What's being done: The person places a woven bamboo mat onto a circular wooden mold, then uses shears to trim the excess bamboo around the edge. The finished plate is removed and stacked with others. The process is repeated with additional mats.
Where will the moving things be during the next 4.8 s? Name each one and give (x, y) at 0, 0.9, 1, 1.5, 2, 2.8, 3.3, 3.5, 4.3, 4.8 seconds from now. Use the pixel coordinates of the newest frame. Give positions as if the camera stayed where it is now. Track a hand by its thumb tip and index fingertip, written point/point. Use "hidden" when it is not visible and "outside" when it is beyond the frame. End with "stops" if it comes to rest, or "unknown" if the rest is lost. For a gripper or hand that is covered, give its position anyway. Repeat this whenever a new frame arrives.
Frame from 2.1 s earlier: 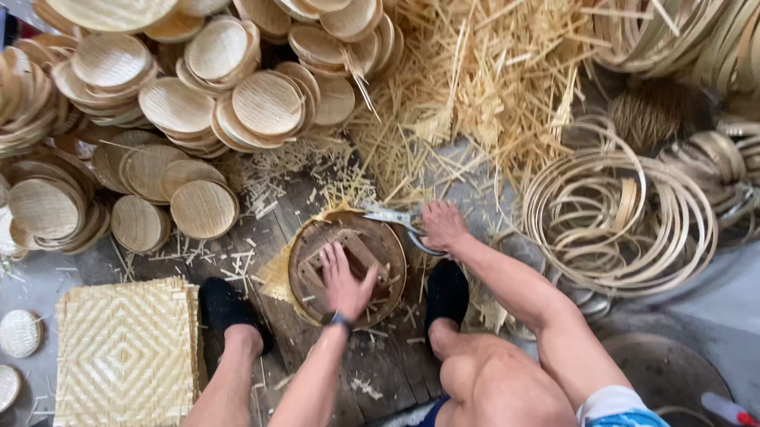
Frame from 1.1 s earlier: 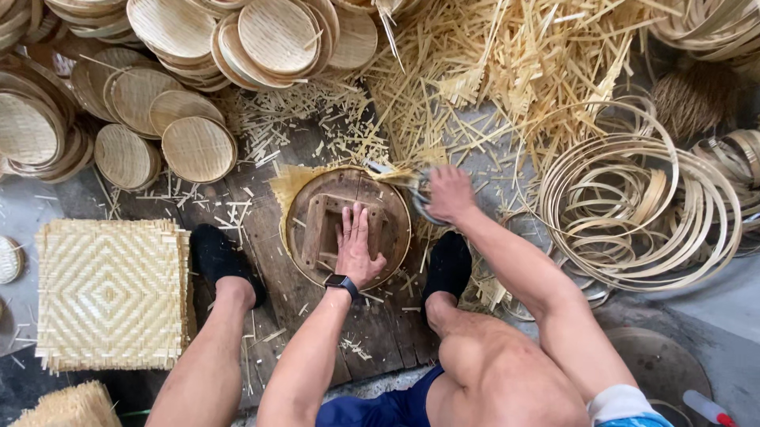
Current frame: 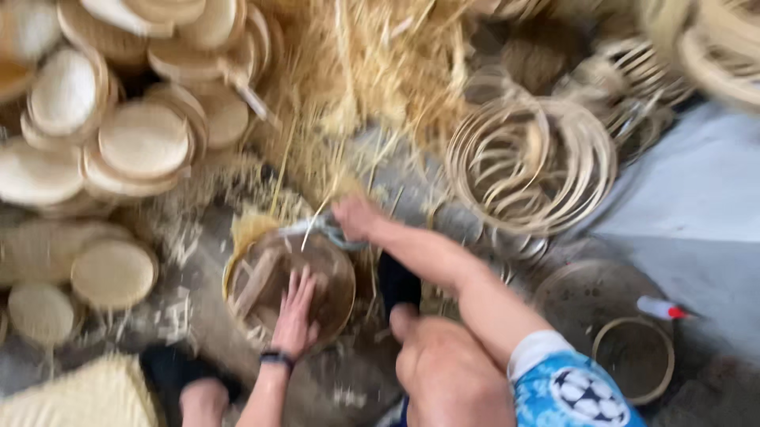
metal shears: (321, 225) (313, 240) (326, 237) (330, 237) (334, 236) (362, 209) (370, 196) stops
round wooden mold: (291, 285) (284, 299) (285, 300) (284, 304) (287, 308) (290, 321) (294, 303) (294, 303) (295, 305) (294, 288)
round woven bamboo plate: (289, 282) (284, 299) (284, 300) (283, 304) (286, 308) (286, 322) (293, 303) (295, 304) (297, 305) (296, 287)
left hand: (308, 331)/(311, 283) (327, 309)/(288, 281) (326, 313)/(290, 282) (318, 332)/(296, 288) (306, 346)/(305, 301) (311, 346)/(304, 320) (299, 244)/(293, 237) (302, 245)/(296, 242) (238, 293)/(235, 294) (279, 346)/(283, 345)
right hand: (346, 228)/(337, 209) (341, 241)/(339, 220) (344, 237)/(348, 222) (351, 234)/(349, 222) (350, 235)/(354, 228) (373, 226)/(380, 203) (342, 268)/(346, 259) (341, 272)/(347, 267) (346, 273)/(347, 268) (348, 263)/(351, 258)

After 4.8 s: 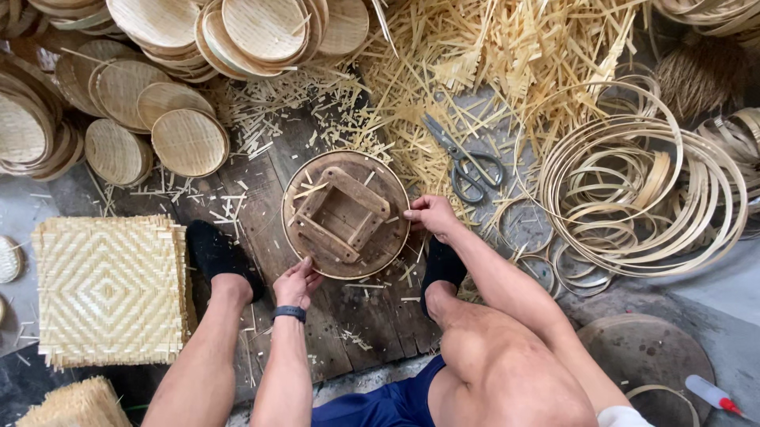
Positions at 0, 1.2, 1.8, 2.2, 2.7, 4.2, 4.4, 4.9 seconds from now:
round wooden mold: (346, 215) (331, 194) (388, 253) (373, 260) (302, 250) (149, 389) stops
round woven bamboo plate: (346, 215) (313, 180) (289, 124) hidden hidden hidden hidden hidden
square woven bamboo mat: (110, 289) (110, 289) (110, 289) (110, 289) (104, 316) (41, 235) (257, 193) (335, 213)
left hand: (308, 261)/(311, 261) (318, 239)/(297, 239) (184, 115)/(213, 110) (237, 145)/(212, 127) (190, 300)/(161, 300) (79, 284)/(81, 289) (300, 270)/(306, 272) (287, 247)/(276, 244)
right hand: (406, 215)/(410, 211) (345, 208)/(352, 183) (452, 223)/(430, 217) (452, 215)/(427, 209) (428, 204)/(409, 205) (408, 232)/(403, 236) (427, 197)/(410, 202) (409, 207)/(411, 200)

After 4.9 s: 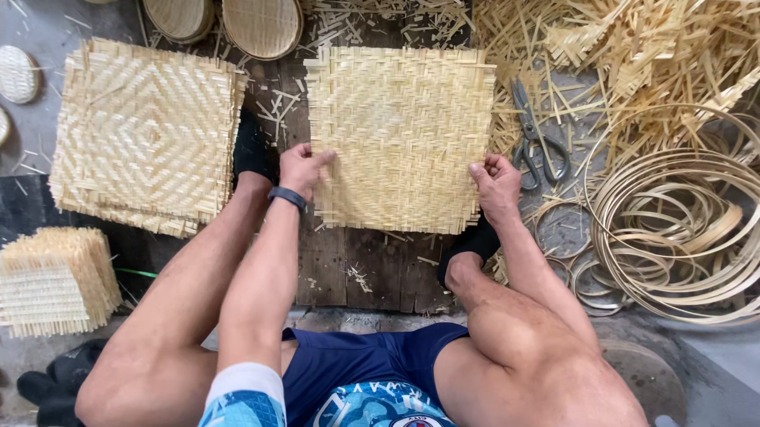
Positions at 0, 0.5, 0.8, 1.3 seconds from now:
square woven bamboo mat: (401, 139) (399, 132) (427, 133) (401, 129)
left hand: (335, 154)/(323, 146) (337, 151)/(327, 149) (409, 201)/(407, 200) (337, 151)/(328, 145)
right hand: (473, 164)/(477, 158) (408, 184)/(413, 145) stops

